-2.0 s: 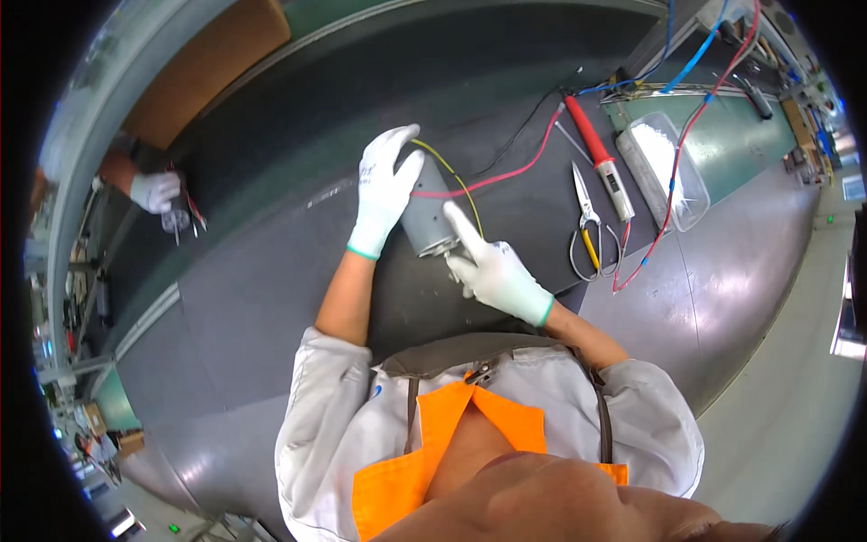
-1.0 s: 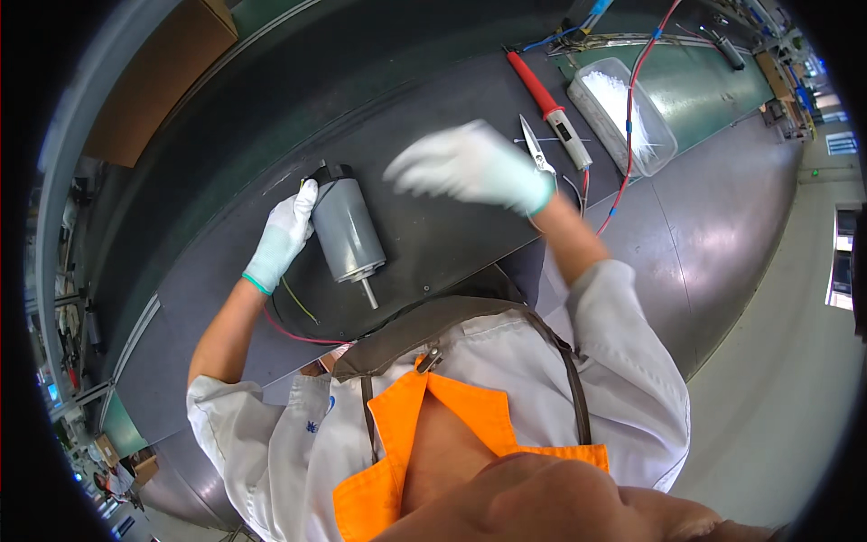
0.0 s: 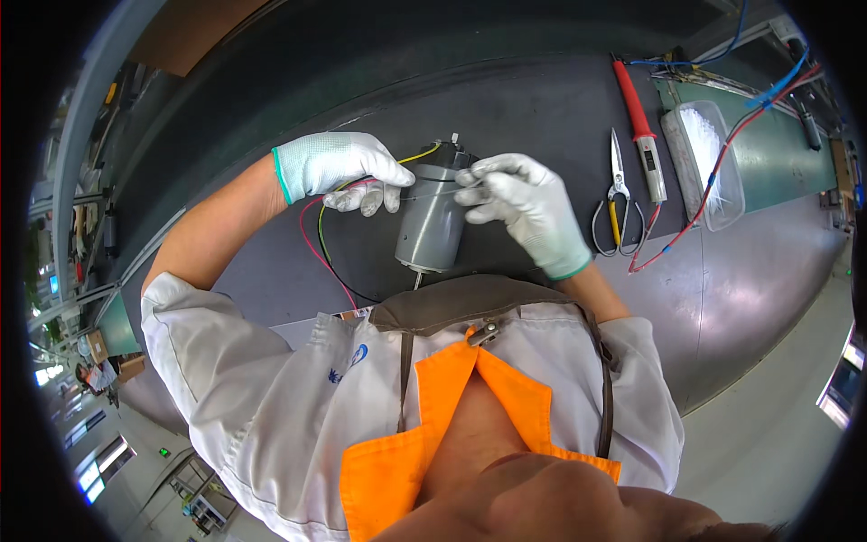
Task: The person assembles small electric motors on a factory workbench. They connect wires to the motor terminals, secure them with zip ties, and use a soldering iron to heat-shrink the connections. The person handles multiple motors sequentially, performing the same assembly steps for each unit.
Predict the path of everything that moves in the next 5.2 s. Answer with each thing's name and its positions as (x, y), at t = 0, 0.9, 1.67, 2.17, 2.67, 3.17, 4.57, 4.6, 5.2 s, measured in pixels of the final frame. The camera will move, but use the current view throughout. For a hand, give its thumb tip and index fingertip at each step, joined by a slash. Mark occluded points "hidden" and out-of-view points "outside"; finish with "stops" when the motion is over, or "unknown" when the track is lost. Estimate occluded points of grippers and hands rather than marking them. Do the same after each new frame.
gray cylindrical motor with wires: (433, 214) (450, 209) (464, 208) (473, 213) (482, 213) (496, 213) (476, 221) stops
white zip tie: (436, 179) (462, 138) (487, 135) (497, 144) (506, 153) (523, 138) (534, 124) (531, 123) (532, 138)
scissors with yellow handle: (618, 190) (618, 190) (618, 190) (618, 190) (618, 190) (618, 190) (613, 221) (614, 220) (552, 204)
left hand: (416, 178)/(387, 206) (446, 148)/(451, 151) (470, 143)/(474, 145) (493, 142)/(496, 143) (482, 162)/(485, 138) (490, 175)/(495, 165) (528, 141)/(530, 145) (530, 135)/(533, 141) (546, 120)/(541, 119)
right hand: (496, 171)/(478, 167) (482, 138)/(472, 111) (505, 141)/(498, 109) (504, 146)/(484, 129) (526, 145)/(515, 141) (546, 113)/(539, 115) (616, 253)/(632, 214) (617, 252)/(633, 214) (541, 228)/(558, 197)

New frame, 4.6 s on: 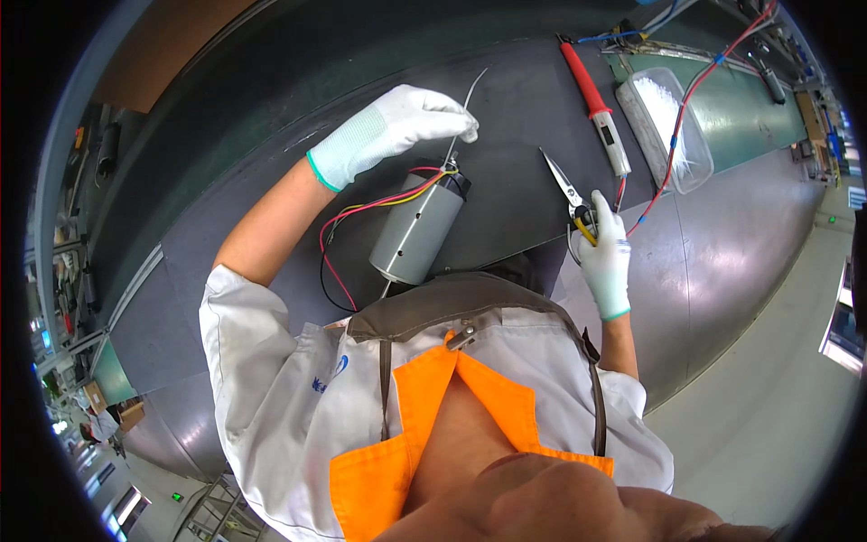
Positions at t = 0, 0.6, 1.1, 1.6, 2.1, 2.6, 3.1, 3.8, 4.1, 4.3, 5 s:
gray cylindrical motor with wires: (419, 228) (419, 228) (419, 228) (434, 203) (379, 4) (357, 13) stops
white zip tie: (463, 114) (467, 129) (313, 334) hidden hidden hidden hidden hidden hidden hidden hidden
scissors with yellow handle: (577, 205) (503, 197) (562, 148) (569, 149) stops
blue test lead with black clip: (601, 38) (601, 38) (601, 38) (601, 38) (624, 28) (646, 20) (542, 127) (531, 110) (533, 111) (534, 112) (522, 115)
left hand: (463, 126)/(470, 133) (478, 107)/(474, 108) (317, 350)/(308, 342) (427, 209)/(406, 164) (381, 77)/(385, 62) (423, 98)/(448, 95) (408, 83)/(430, 79) (414, 80)/(438, 71) (415, 80)/(439, 69) (413, 81)/(438, 69) (420, 85)/(447, 77)
right hand: (586, 238)/(597, 195) (493, 224)/(508, 188) (561, 173)/(562, 136) (466, 185)/(462, 205) (424, 127)/(418, 103) (613, 23)/(606, 21) (477, 135)/(460, 125) (480, 106)/(463, 95) (479, 106)/(464, 92) (478, 108)/(462, 96) (471, 111)/(458, 98)

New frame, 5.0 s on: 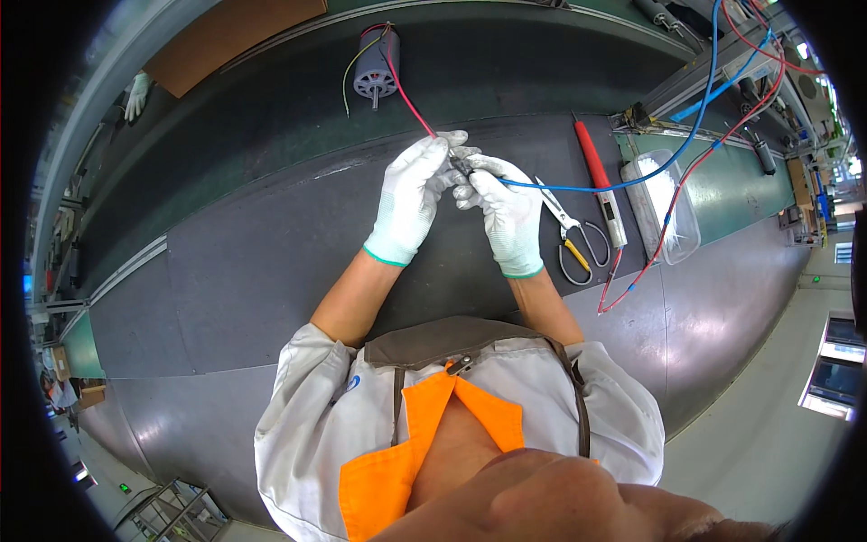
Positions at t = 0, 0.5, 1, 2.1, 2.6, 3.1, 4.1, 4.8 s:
red and white iron-like probe: (600, 183) (599, 173) (486, 138) (604, 180) stops
blue test lead with black clip: (528, 184) (486, 166) (499, 169) (508, 166) (613, 126) stops
left hand: (438, 142)/(463, 138) (388, 142)/(411, 135) (394, 141)/(419, 132) (410, 141)/(430, 153) (319, 163)/(296, 142) (472, 154)/(477, 131) stops
right hand: (482, 175)/(470, 161) (571, 187)/(584, 157) (511, 152)/(503, 128) (538, 192)/(535, 153) (453, 220)/(447, 213) (473, 145)/(470, 128) stops

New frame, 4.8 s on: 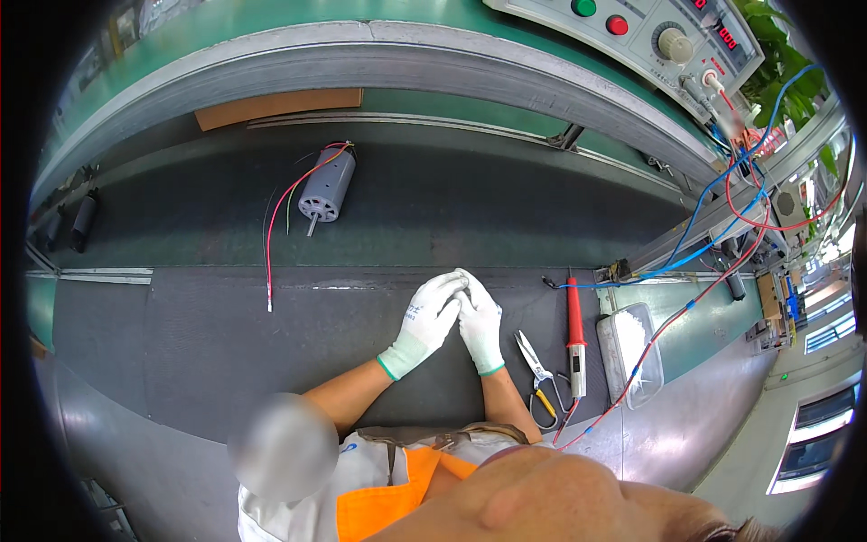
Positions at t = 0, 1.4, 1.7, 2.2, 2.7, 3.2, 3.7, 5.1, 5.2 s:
left hand: (457, 303)/(462, 282) (475, 294)/(479, 279) (475, 292)/(480, 278) (477, 292)/(483, 279) (478, 290)/(483, 277) (491, 295)/(493, 282) (501, 295)/(500, 287) (496, 301)/(500, 289) (494, 299)/(495, 296)
right hand: (455, 292)/(459, 271) (483, 281)/(480, 264) (485, 279)/(482, 264) (489, 279)/(484, 264) (487, 278)/(484, 264) (495, 283)/(493, 267) (516, 281)/(508, 264) (501, 294)/(500, 278) (496, 294)/(495, 279)

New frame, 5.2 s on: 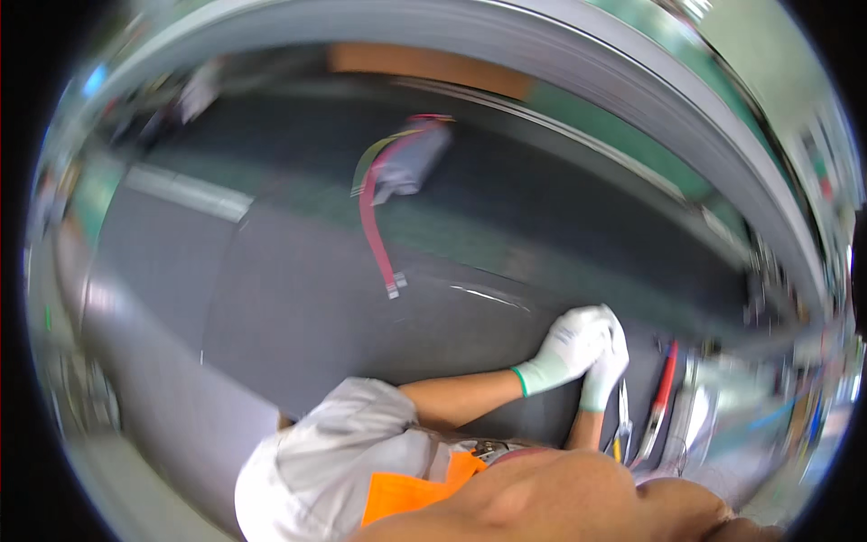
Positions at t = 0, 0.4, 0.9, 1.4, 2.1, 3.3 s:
left hand: (607, 338)/(608, 334) (585, 335)/(597, 321) (584, 332)/(598, 318) (582, 332)/(594, 318) (583, 332)/(594, 318) (595, 338)/(603, 323)
right hand: (603, 329)/(605, 311) (591, 328)/(596, 312) (586, 324)/(590, 307) (583, 323)/(586, 306) (586, 322)/(590, 305) (597, 332)/(601, 310)

